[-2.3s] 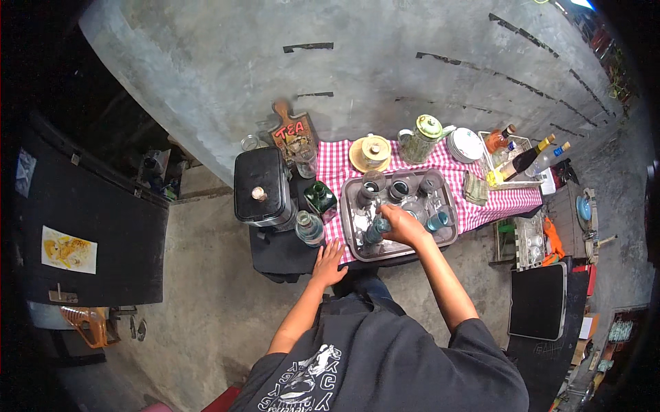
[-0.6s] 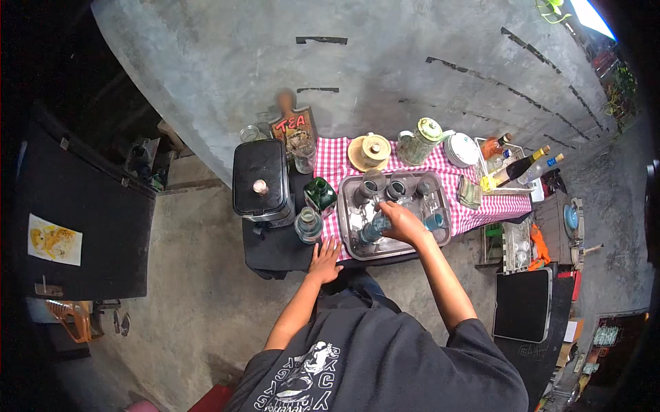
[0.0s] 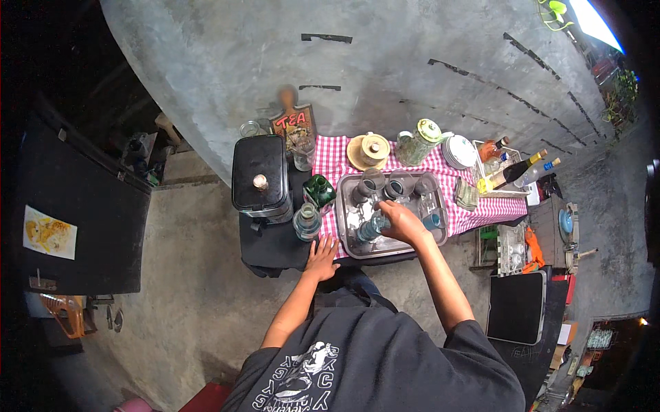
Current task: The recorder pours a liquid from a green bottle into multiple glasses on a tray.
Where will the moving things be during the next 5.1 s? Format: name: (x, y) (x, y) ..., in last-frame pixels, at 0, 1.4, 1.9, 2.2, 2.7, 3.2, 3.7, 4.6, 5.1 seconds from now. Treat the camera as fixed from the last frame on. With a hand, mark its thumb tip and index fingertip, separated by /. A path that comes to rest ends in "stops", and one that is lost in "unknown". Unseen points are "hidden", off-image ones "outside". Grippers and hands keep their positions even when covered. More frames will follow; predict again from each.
clear drinking glass: (379, 220) (379, 220) (375, 225) (374, 224) (376, 223) (380, 224) (390, 219) (407, 210) (417, 204)
blue-green glass bottle with maroon neck: (306, 221) (306, 221) (306, 221) (306, 221) (306, 221) (308, 221) (312, 219) (336, 210) (385, 193)
right hand: (385, 230)/(379, 208) (382, 232)/(372, 199) (385, 235)/(364, 208) (384, 233)/(362, 209) (377, 234)/(374, 204) (376, 236)/(377, 210) (383, 231)/(385, 204) (390, 221)/(404, 192) (402, 220)/(412, 182)

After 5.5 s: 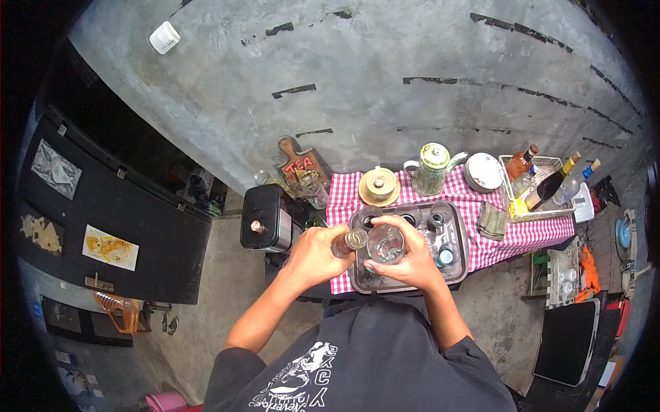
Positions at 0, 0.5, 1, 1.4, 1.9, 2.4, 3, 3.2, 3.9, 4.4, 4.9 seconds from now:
clear drinking glass: (386, 244) (377, 244) (374, 246) (358, 245) (350, 244) (371, 239) (384, 237) (391, 237) (392, 243) stops
blue-green glass bottle with maroon neck: (322, 250) (290, 251) (279, 248) (255, 237) (247, 226) (267, 226) (278, 230) (285, 231) (282, 243) stops
left hand: (350, 251)/(347, 242) (342, 253)/(338, 246) (330, 256)/(324, 250) (312, 251)/(309, 243) (305, 246)/(306, 238) (324, 245)/(323, 237) (338, 248)/(334, 239) (345, 248)/(340, 240) (346, 255)/(340, 247) stops
right hand: (367, 266)/(374, 221) (360, 265)/(364, 223) (357, 267)/(364, 227) (338, 263)/(350, 224) (330, 259)/(347, 222) (352, 255)/(367, 217) (365, 255)/(376, 217) (372, 255)/(382, 217) (375, 260)/(386, 223) (373, 265)/(382, 228) (370, 265)/(381, 226)

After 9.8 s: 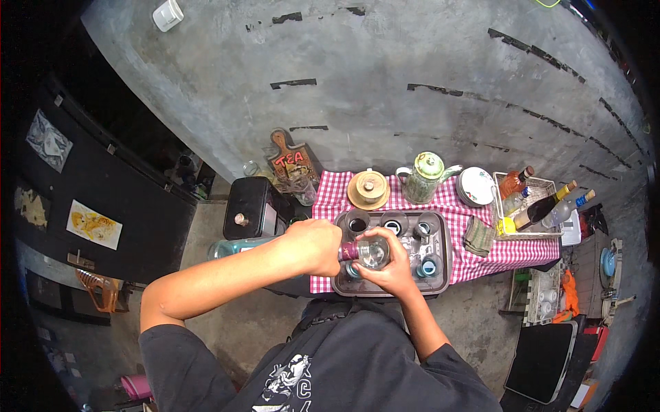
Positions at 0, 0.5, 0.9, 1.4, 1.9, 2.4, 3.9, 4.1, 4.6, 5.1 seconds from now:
clear drinking glass: (373, 254) (374, 252) (374, 251) (373, 251) (370, 250) (369, 250) (349, 256) (341, 256) (315, 250) (291, 256)
blue-green glass bottle with maroon neck: (261, 246) (262, 246) (261, 245) (260, 247) (258, 247) (255, 247) (238, 247) (232, 245) (238, 255) (210, 246)
left hand: (325, 263)/(316, 251) (326, 262)/(317, 251) (327, 262)/(318, 251) (326, 262)/(317, 250) (323, 262)/(317, 250) (321, 261)/(313, 250) (300, 263)/(295, 252) (293, 263)/(287, 253) (269, 262)/(268, 252) (247, 259)/(248, 249)

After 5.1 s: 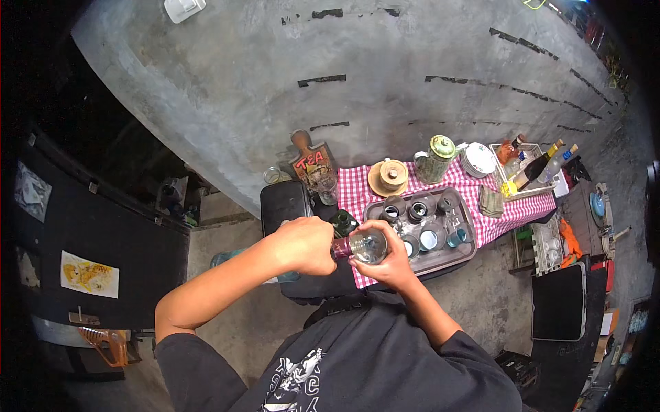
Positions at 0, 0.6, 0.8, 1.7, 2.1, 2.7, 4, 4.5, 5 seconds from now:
clear drinking glass: (369, 246) (376, 247) (380, 243) (395, 234) (397, 233) hidden (401, 238) hidden hidden
blue-green glass bottle with maroon neck: (270, 261) (272, 258) (276, 256) (292, 248) (295, 247) (299, 248) (302, 253) stops
left hand: (321, 262)/(315, 253) (323, 261)/(318, 251) (328, 258)/(322, 250) (347, 249)/(338, 242) (352, 248)/(342, 241) (355, 248)/(344, 241) (358, 253)/(347, 246) stops
right hand: (350, 263)/(360, 227) (355, 263)/(365, 228) (360, 260)/(370, 225) (378, 252)/(386, 216) (380, 250)/(388, 216) unknown

